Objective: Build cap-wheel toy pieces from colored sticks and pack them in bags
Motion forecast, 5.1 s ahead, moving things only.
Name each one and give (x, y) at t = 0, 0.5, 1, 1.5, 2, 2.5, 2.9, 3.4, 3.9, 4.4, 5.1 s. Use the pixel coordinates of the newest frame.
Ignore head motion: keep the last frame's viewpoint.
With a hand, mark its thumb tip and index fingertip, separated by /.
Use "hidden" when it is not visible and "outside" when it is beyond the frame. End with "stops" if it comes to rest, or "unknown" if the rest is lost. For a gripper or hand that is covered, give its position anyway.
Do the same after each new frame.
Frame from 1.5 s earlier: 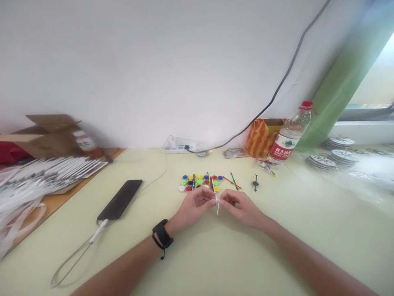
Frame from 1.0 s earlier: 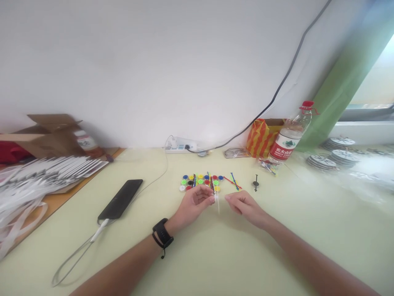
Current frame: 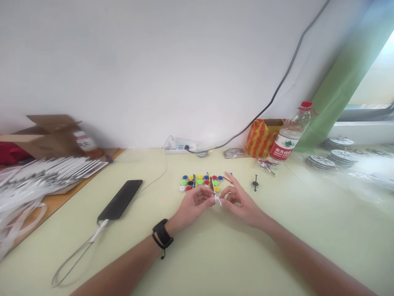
white cap-wheel stick piece: (217, 199) (218, 201) (222, 195) (249, 178) hidden hidden hidden (250, 180) stops
yellow stick: (233, 183) (233, 183) (233, 183) (233, 183) (240, 191) (242, 193) (232, 183) (227, 187) (226, 188) (234, 195) (219, 198)
yellow cap: (217, 189) (217, 189) (217, 189) (217, 189) (217, 189) (217, 189) (217, 189) (217, 189) (217, 189) (225, 200) (213, 203)
left hand: (215, 201)/(214, 197) (217, 202)/(215, 198) (218, 205)/(217, 197) (219, 208)/(218, 206) (220, 210)/(219, 209) (220, 210)/(219, 210) (220, 211)/(219, 210) (220, 211)/(219, 211) (220, 211)/(219, 211) (220, 211)/(219, 208) (221, 211)/(218, 205)
right hand: (223, 200)/(219, 197) (219, 203)/(222, 208) (223, 196)/(226, 204) (250, 181)/(256, 187) (240, 186)/(239, 189) (244, 188)/(242, 190) (242, 182)/(242, 184) (232, 189)/(228, 192) (230, 190)/(226, 192) (237, 196)/(238, 201) (224, 197)/(224, 201)

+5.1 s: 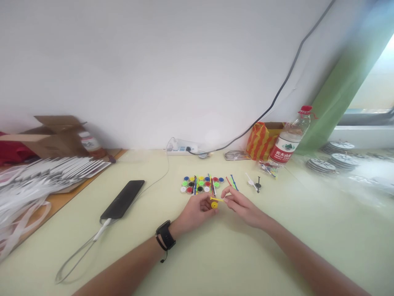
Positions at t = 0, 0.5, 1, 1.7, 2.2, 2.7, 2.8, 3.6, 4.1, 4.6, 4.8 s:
yellow stick: (220, 199) (213, 207) (222, 204) (221, 203) (220, 205) (220, 203) (220, 204) (211, 194) (212, 195) (220, 202) (223, 207)
yellow cap: (214, 204) (217, 206) (218, 205) (221, 204) (218, 201) (219, 201) (219, 201) (211, 192) (212, 193) (220, 201) (221, 203)
red stick: (230, 183) (230, 183) (230, 183) (230, 183) (230, 183) (230, 183) (230, 183) (230, 187) (234, 182) (230, 195) (229, 197)
left hand: (222, 212)/(219, 206) (224, 212)/(226, 207) (220, 211)/(222, 205) (222, 210)/(223, 203) (218, 204)/(217, 200) (218, 204)/(216, 199) (218, 203)/(216, 198) (209, 189)/(212, 194) (210, 190)/(212, 194) (217, 202)/(217, 199) (219, 206)/(219, 202)
right hand: (225, 198)/(225, 202) (222, 212)/(226, 212) (225, 203)/(224, 201) (225, 199)/(222, 191) (228, 196)/(224, 202) (222, 204)/(232, 215) (222, 203)/(232, 214) (234, 193)/(232, 193) (238, 186)/(237, 188) (223, 200)/(226, 205) (222, 201)/(229, 209)

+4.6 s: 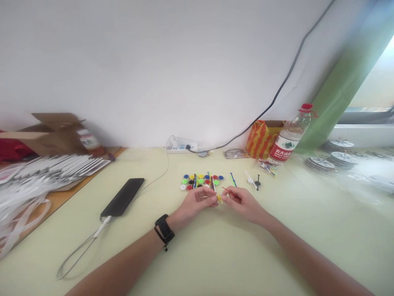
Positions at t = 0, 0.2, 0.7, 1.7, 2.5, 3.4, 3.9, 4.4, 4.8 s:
yellow stick: (219, 200) (222, 205) (231, 197) (248, 183) stops
yellow cap: (219, 199) (221, 201) (231, 194) (248, 184) stops
red stick: (230, 192) (229, 195) (250, 173) (229, 181) (226, 184) (228, 184) (237, 179) (232, 181) (227, 184)
green cap: (216, 183) (216, 183) (216, 183) (216, 183) (216, 183) (217, 183) (229, 178) stops
left hand: (217, 199)/(217, 197) (219, 204)/(218, 199) (219, 202)/(219, 200) (221, 207)/(220, 205) (223, 209)/(221, 208) stops
right hand: (223, 197)/(226, 202) (221, 199)/(228, 207) (248, 175)/(251, 181) (235, 188)/(232, 189) (234, 188)/(229, 183) (234, 188)/(229, 189) (242, 183)/(239, 184) (239, 185)/(231, 182) (231, 189)/(222, 184)

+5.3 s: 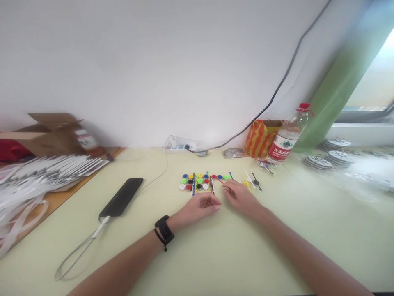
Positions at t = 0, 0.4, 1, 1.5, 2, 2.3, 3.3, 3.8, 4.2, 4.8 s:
red stick: (223, 185) (227, 184) (223, 184) (224, 184) (230, 187) (228, 197) (216, 202) (212, 201) (211, 204) (219, 200)
red cap: (214, 177) (214, 177) (214, 177) (214, 177) (220, 186) (221, 198) (215, 201) (217, 200) (216, 203) (218, 198)
left hand: (223, 210)/(222, 208) (223, 210)/(221, 208) (223, 210)/(222, 208) (223, 210)/(222, 208) (221, 208)/(221, 208) (219, 210)/(219, 198) (222, 209)/(220, 202) (219, 205)/(218, 201) (220, 209)/(216, 207) (218, 202)/(216, 198)
right hand: (227, 191)/(222, 191) (228, 190)/(227, 192) (225, 193)/(223, 194) (230, 192)/(220, 191) (236, 190)/(236, 196) (239, 197)/(245, 201) (223, 206)/(225, 205) (222, 203)/(221, 203) (221, 204)/(220, 203) (226, 194)/(220, 189)

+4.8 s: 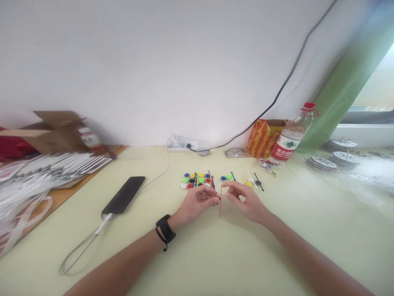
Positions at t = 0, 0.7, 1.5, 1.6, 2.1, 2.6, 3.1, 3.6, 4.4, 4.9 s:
red stick: (220, 200) (218, 198) (217, 194) (217, 194) (240, 171) (243, 177) stops
red cap: (219, 197) (217, 196) (217, 196) (217, 195) (240, 171) (242, 178) (243, 179) hidden hidden hidden
left hand: (219, 201)/(217, 197) (217, 197)/(215, 195) (219, 204)/(214, 199) (219, 203)/(213, 200) (215, 198)/(215, 196) (217, 201)/(217, 202) (218, 203)/(218, 204) (219, 205)/(219, 207) stops
right hand: (227, 194)/(221, 189) (222, 198)/(229, 205) (221, 199)/(224, 210) (220, 202)/(223, 211) (240, 178)/(239, 181) (248, 182)/(249, 186) (246, 179)/(248, 182) (238, 187)/(233, 187) (242, 175)/(240, 178) (241, 184)/(235, 185)

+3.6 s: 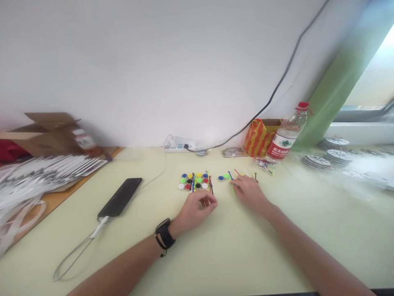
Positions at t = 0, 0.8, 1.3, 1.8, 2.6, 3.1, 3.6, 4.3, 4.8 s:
green stick: (231, 178) (231, 178) (233, 179) (231, 178) (235, 188) (228, 208) (225, 205) (216, 201) (212, 201)
green cap: (226, 176) (226, 176) (226, 176) (226, 176) (228, 188) (220, 213) (218, 207) (215, 203) (215, 201)
left hand: (217, 205)/(217, 206) (218, 206)/(217, 208) (218, 206)/(218, 209) (219, 207)/(218, 210) (218, 207)/(218, 208) (223, 221)/(224, 214) (222, 215)/(217, 210) (219, 209)/(218, 203) (219, 207)/(219, 203)
right hand: (236, 186)/(231, 187) (239, 174)/(238, 178) (239, 183)/(233, 184) (237, 185)/(234, 189) (241, 188)/(246, 194) (234, 205)/(241, 203) (227, 200)/(236, 203) (224, 200)/(223, 197) (219, 201)/(220, 199)

